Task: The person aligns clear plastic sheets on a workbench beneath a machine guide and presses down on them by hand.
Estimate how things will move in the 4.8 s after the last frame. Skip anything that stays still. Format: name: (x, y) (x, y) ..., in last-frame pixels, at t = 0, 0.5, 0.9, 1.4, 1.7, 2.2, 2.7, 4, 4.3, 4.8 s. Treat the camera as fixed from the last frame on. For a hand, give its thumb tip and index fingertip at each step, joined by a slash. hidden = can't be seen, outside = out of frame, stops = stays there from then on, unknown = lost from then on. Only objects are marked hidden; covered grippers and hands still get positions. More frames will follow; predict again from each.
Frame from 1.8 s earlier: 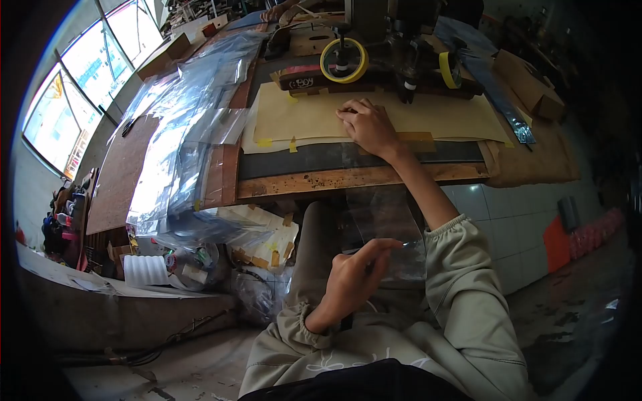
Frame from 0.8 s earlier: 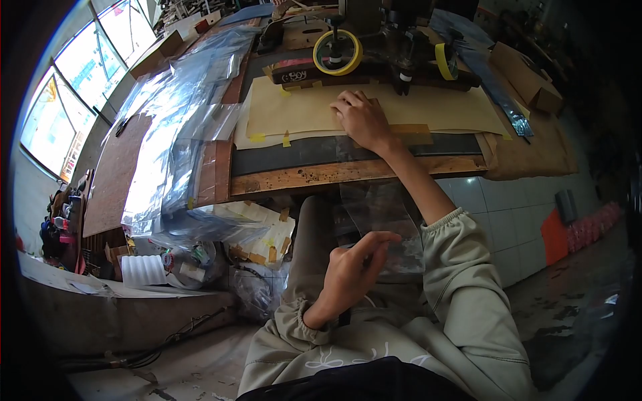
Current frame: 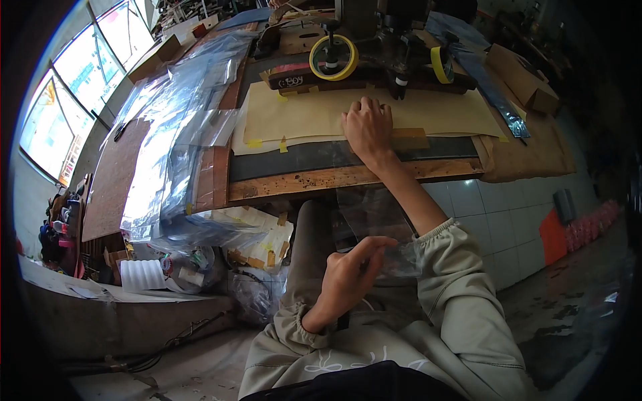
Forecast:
clear plastic sheet: (373, 196) (375, 205) (371, 203) (360, 203) (362, 212) (362, 216) (362, 217) (362, 204) (354, 185) (353, 195)
left hand: (378, 250)/(389, 242) (365, 241)/(373, 231) (351, 198)/(360, 192) (365, 184)/(355, 177) (361, 187)/(357, 185) (366, 186)/(360, 179) (362, 185)/(359, 185) (376, 266)/(365, 259) (354, 229)/(348, 233) (370, 232)/(349, 238)
right hand: (344, 116)/(359, 110) (354, 118)/(371, 108) (371, 147)/(374, 118) (370, 183)/(364, 166) (367, 195)/(363, 176) (373, 190)/(367, 166) (372, 194)/(364, 174) (326, 137)/(350, 113) (324, 118)/(346, 96) (318, 131)/(343, 110)

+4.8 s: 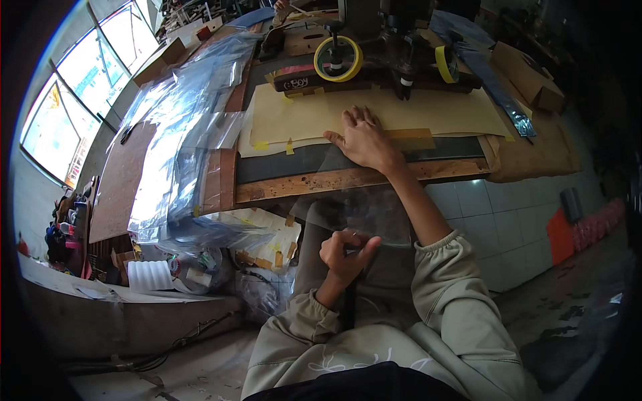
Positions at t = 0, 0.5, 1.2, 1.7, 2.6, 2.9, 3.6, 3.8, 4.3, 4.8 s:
clear plastic sheet: (359, 196) (356, 188) (357, 178) (359, 179) (359, 177) (356, 173) stops
left hand: (377, 234)/(355, 240) (361, 217)/(346, 229) (362, 203)/(350, 210) (366, 206)/(352, 212) (365, 201)/(352, 210) stops
right hand: (324, 133)/(348, 111) (325, 127)/(348, 106) (328, 123)/(347, 99) (330, 124)/(349, 99) (331, 123)/(348, 98) (331, 123)/(349, 98) (343, 117)/(350, 119) stops

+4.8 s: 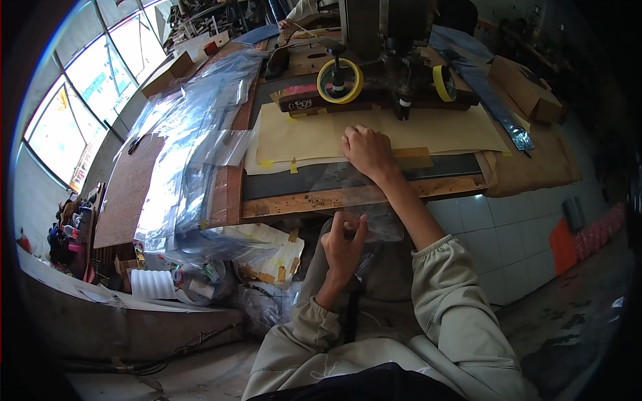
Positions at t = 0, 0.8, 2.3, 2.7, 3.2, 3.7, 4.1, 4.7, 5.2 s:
clear plastic sheet: (355, 190) (355, 191) (376, 224) (377, 223) (374, 230) (369, 196) (368, 194) (363, 189) (364, 187)
left hand: (364, 217)/(353, 223) (364, 217)/(353, 221) (375, 267)/(363, 277) (375, 267)/(364, 275) (375, 262)/(363, 270) (361, 202)/(349, 208) (369, 202)/(354, 203) (362, 212)/(353, 205) (360, 208)/(349, 207)
right hand: (345, 138)/(352, 139) (345, 138)/(351, 139) (359, 140)/(350, 129) (363, 138)/(352, 131) (362, 179)/(364, 160) (353, 140)/(354, 132) (355, 137)/(354, 127) (356, 132)/(356, 121) (355, 130)/(356, 123)

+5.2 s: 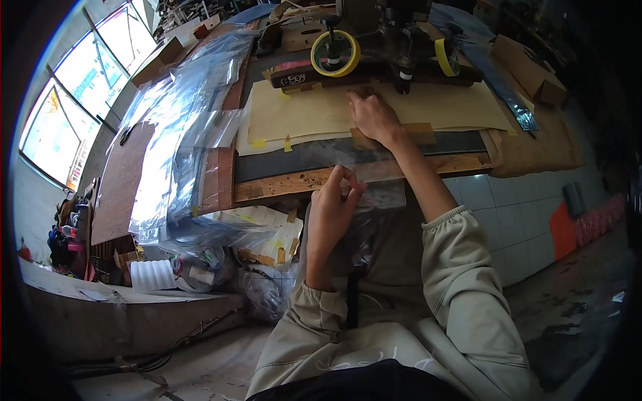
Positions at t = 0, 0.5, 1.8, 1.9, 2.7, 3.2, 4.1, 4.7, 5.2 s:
right hand: (352, 105)/(353, 97) (352, 106)/(357, 108) (352, 105)/(357, 106) (352, 105)/(356, 105) (353, 104)/(356, 106) (354, 105)/(355, 101) (354, 104)/(357, 105) (383, 142)/(362, 125) (354, 164)/(344, 139)

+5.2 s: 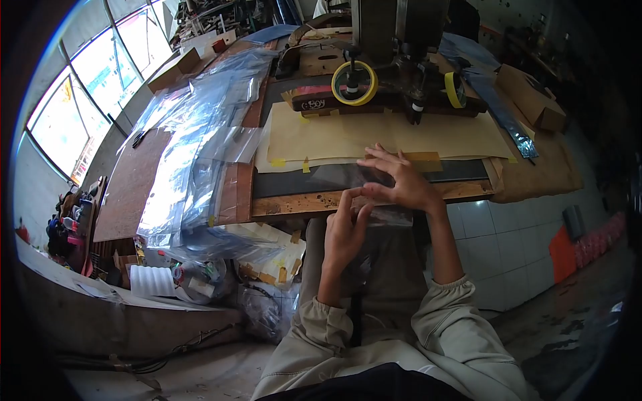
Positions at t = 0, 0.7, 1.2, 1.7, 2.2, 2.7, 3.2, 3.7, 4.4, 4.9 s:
clear plastic sheet: (373, 188) (385, 160) (400, 162) (408, 208) (391, 222) (391, 211) (390, 206) (390, 205) (385, 196) (384, 195)
left hand: (367, 206)/(363, 200) (368, 196)/(368, 192) (401, 209)/(403, 205) (406, 307)/(406, 309) (379, 256)/(381, 252) (380, 240)/(383, 236) (379, 231)/(377, 227) (381, 229)/(379, 224) (376, 220)/(374, 215) (376, 219)/(374, 216)
right hand: (369, 187)/(360, 164) (408, 108)/(395, 113) (436, 76)/(421, 78) (427, 69)/(418, 78) (345, 183)/(350, 154) (347, 161)/(362, 134) (347, 159)/(362, 133) (349, 152)/(367, 125) (349, 144)/(365, 120) (351, 144)/(365, 120)

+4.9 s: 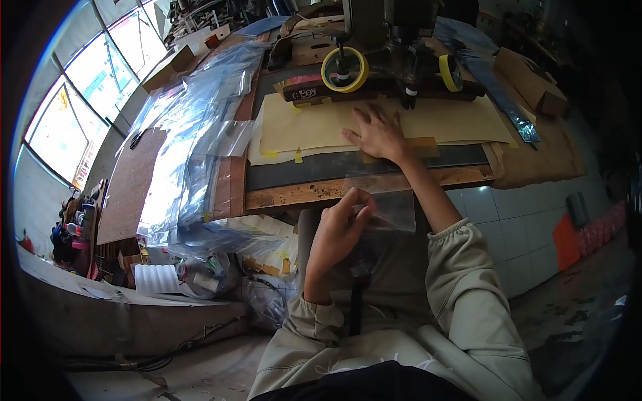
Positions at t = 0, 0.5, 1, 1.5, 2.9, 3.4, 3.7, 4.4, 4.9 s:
left hand: (370, 208)/(367, 205) (368, 211)/(366, 207) (365, 209)/(363, 205) (366, 208)/(366, 203) (371, 200)/(369, 193) stops
right hand: (344, 131)/(358, 107) (345, 130)/(359, 108) (345, 130)/(355, 108) (345, 131)/(355, 108) (348, 137)/(359, 119) stops

